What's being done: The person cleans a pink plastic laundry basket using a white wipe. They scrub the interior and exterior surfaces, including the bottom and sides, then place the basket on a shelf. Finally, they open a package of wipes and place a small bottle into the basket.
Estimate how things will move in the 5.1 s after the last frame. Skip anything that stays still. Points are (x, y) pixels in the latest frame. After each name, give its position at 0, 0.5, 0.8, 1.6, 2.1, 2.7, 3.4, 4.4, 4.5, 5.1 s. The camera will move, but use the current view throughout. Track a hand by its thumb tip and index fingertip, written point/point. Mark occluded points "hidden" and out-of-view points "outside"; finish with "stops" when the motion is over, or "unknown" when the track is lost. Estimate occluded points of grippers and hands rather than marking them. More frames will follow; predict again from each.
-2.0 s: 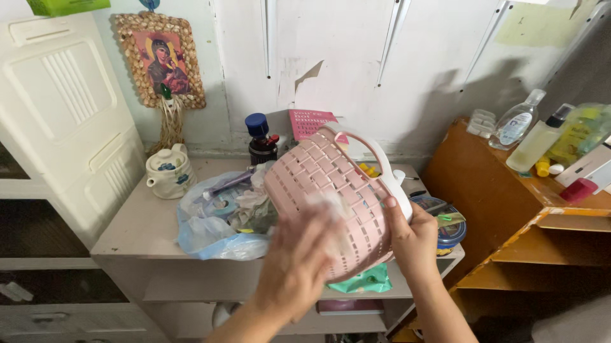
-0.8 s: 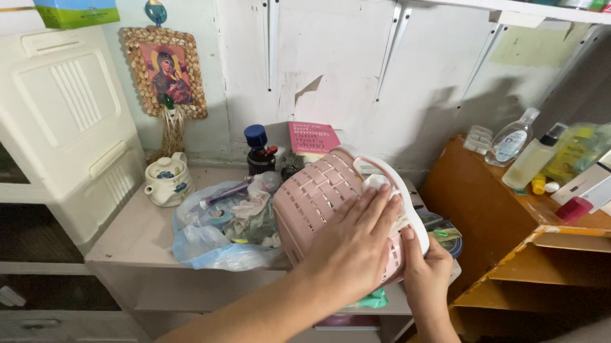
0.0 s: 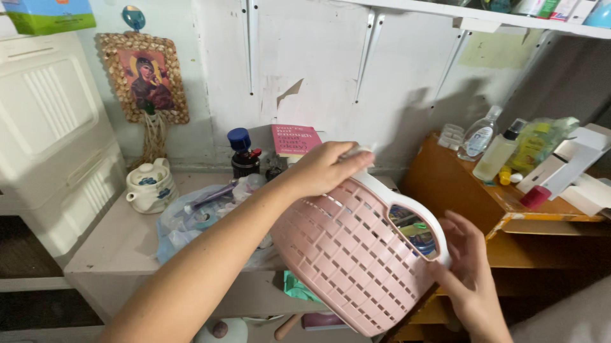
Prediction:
pink plastic basket: (355, 250) (333, 249) (336, 250) (335, 240) (341, 246) (336, 257) (330, 260) (357, 271) (361, 273) (360, 278)
crumpled white wipe: (363, 151) (387, 196) (336, 193) (373, 248) (343, 238) (319, 167) (368, 233) (337, 189) (344, 193) (372, 190)
left hand: (369, 160)/(361, 169) (386, 216)/(384, 193) (333, 197)/(344, 193) (361, 265)/(369, 234) (324, 254)/(336, 228) (324, 175)/(328, 156) (351, 228)/(361, 213) (348, 199)/(350, 184) (344, 204)/(347, 191) (368, 211)/(378, 201)
right hand: (435, 260)/(445, 222) (378, 259)/(384, 246) (389, 264)/(386, 263) (394, 253)/(390, 246) (406, 258)/(398, 262) (401, 264)/(394, 265) (400, 282)/(395, 276) (392, 259)/(394, 259) (393, 257)/(396, 258) (406, 276)/(415, 278)

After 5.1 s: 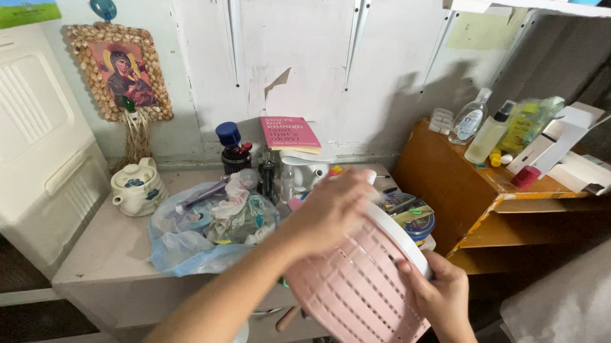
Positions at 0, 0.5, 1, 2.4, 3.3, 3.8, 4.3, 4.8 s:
pink plastic basket: (358, 272) (360, 276) (371, 268) (344, 226) (350, 237) (358, 249) (363, 227) (367, 225)
crumpled white wipe: (368, 183) (374, 180) (363, 208) (374, 205) (282, 191) (312, 199) (362, 222) (363, 231)
left hand: (365, 204)/(374, 194) (372, 182)/(363, 197) (348, 225)/(356, 210) (361, 224)/(366, 197) (279, 197)/(288, 191) (308, 214)/(316, 201) (357, 231)/(366, 229) (346, 236)/(367, 233)
right hand: (404, 267)/(412, 268) (417, 274)/(413, 267) (436, 256)/(427, 255) (403, 214)/(403, 214) (415, 222)/(411, 234) (436, 238)/(429, 248) (422, 207)/(426, 214) (415, 199)/(416, 206)

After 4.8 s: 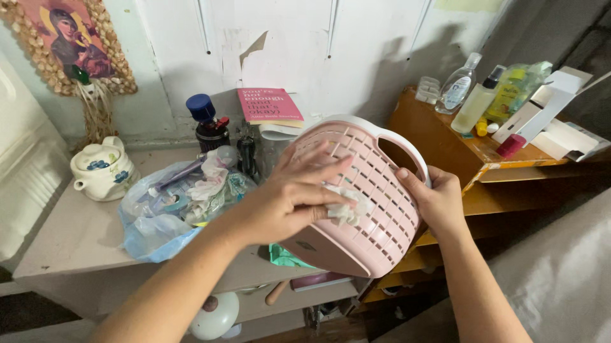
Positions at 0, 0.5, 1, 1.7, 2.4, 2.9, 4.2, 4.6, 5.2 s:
pink plastic basket: (351, 198) (349, 191) (348, 205) (343, 215) (342, 210) (328, 214) (339, 203) stops
crumpled white wipe: (347, 205) (347, 188) (265, 172) (315, 154) (320, 124) (337, 163) (264, 188) (283, 190) (252, 207)
left hand: (330, 211)/(351, 206) (332, 189)/(339, 184) (264, 181)/(271, 179) (310, 174)/(323, 157) (314, 133)/(326, 133) (338, 192)/(339, 163) (288, 210)/(269, 173) (298, 212)/(289, 178) (264, 228)/(252, 197)
right hand: (401, 169)/(401, 176) (399, 170)/(398, 177) (417, 191)/(411, 194) (414, 200)/(408, 202) (418, 205)/(408, 205) (415, 225)/(390, 222) (417, 225)/(394, 226) (417, 229)/(395, 226) (418, 223)/(397, 221)

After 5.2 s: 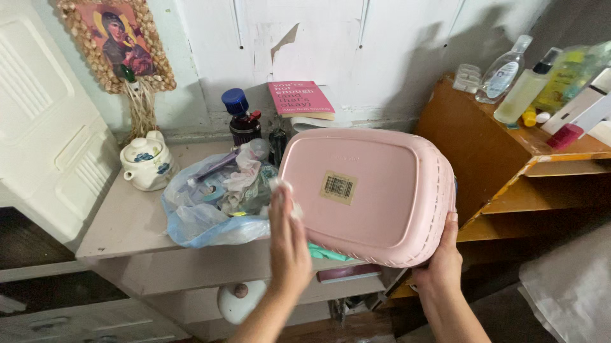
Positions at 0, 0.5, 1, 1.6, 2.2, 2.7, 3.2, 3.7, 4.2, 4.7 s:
pink plastic basket: (368, 197) (366, 190) (357, 190) (360, 202) (363, 202) (368, 232) (373, 222) (359, 210) (363, 207) (362, 216)
crumpled white wipe: (284, 197) (306, 202) (417, 143) (253, 150) (296, 150) (368, 204) (362, 166) (275, 199) (357, 198) (283, 158)
left hand: (296, 218)/(284, 188) (325, 246)/(313, 212) (424, 178)/(424, 139) (276, 148)/(273, 139) (296, 163)/(300, 147) (365, 251)/(370, 215) (359, 198)/(362, 164) (261, 182)/(276, 173) (360, 227)/(358, 191) (293, 170)/(287, 147)
right hand: (456, 217)/(432, 214) (452, 212)/(426, 211) (447, 208)/(421, 205) (447, 212)/(420, 211) (430, 219)/(426, 205) (478, 204)/(460, 215) (485, 214)/(464, 226) (465, 211)/(444, 220) (447, 231)/(447, 223) (445, 238)/(442, 242)

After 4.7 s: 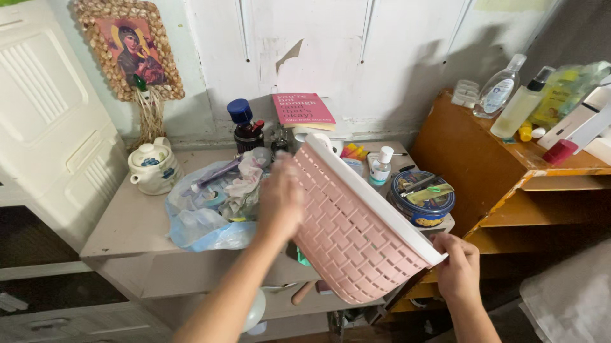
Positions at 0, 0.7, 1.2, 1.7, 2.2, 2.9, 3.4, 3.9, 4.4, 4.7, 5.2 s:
pink plastic basket: (361, 224) (354, 237) (348, 228) (351, 224) (341, 223) (328, 224) (331, 221) stops
crumpled white wipe: (284, 164) (256, 207) (235, 192) (245, 196) (358, 224) (369, 250) (342, 274) hidden hidden hidden hidden
left hand: (294, 175)/(288, 153) (253, 185)/(266, 188) (211, 179)/(233, 174) (232, 180)/(243, 178) (356, 234)/(362, 229) (375, 242)/(372, 244) (338, 268)/(340, 268) (354, 256)/(367, 251) (363, 251)/(357, 254) (379, 231)/(376, 239) (312, 263)/(314, 260)
right hand: (443, 249)/(440, 252) (435, 272)/(437, 226) (430, 248)/(435, 209) (425, 251)/(432, 212) (418, 247)/(426, 212) (418, 245)/(422, 214) (418, 243)/(423, 212) (418, 241)/(423, 208) stops

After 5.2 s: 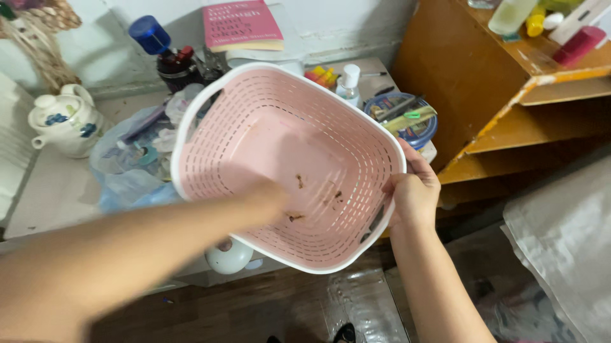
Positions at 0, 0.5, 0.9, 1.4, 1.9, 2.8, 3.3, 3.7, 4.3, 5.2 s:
pink plastic basket: (288, 167) (295, 166) (291, 173) (317, 161) (434, 108) outside outside outside (388, 22) (382, 31)
crumpled white wipe: hidden hidden hidden (282, 122) (238, 94) (308, 50) (317, 27) (319, 28) (318, 47) (316, 51)
left hand: (276, 213)/(279, 210) (278, 149)/(282, 147) (249, 172)/(250, 171) (291, 135)/(280, 119) (235, 95)/(229, 76) (337, 2)/outside outside outside/(324, 4) (329, 23)/(324, 25) (331, 24)/(324, 20)
right hand: (390, 178)/(396, 142) (390, 181)/(396, 141) (386, 179)/(394, 140) (411, 179)/(419, 126) (545, 172)/(593, 110) outside (484, 15)/outside (459, 32)/(492, 1) (446, 49)/(472, 28) (438, 54)/(460, 39)

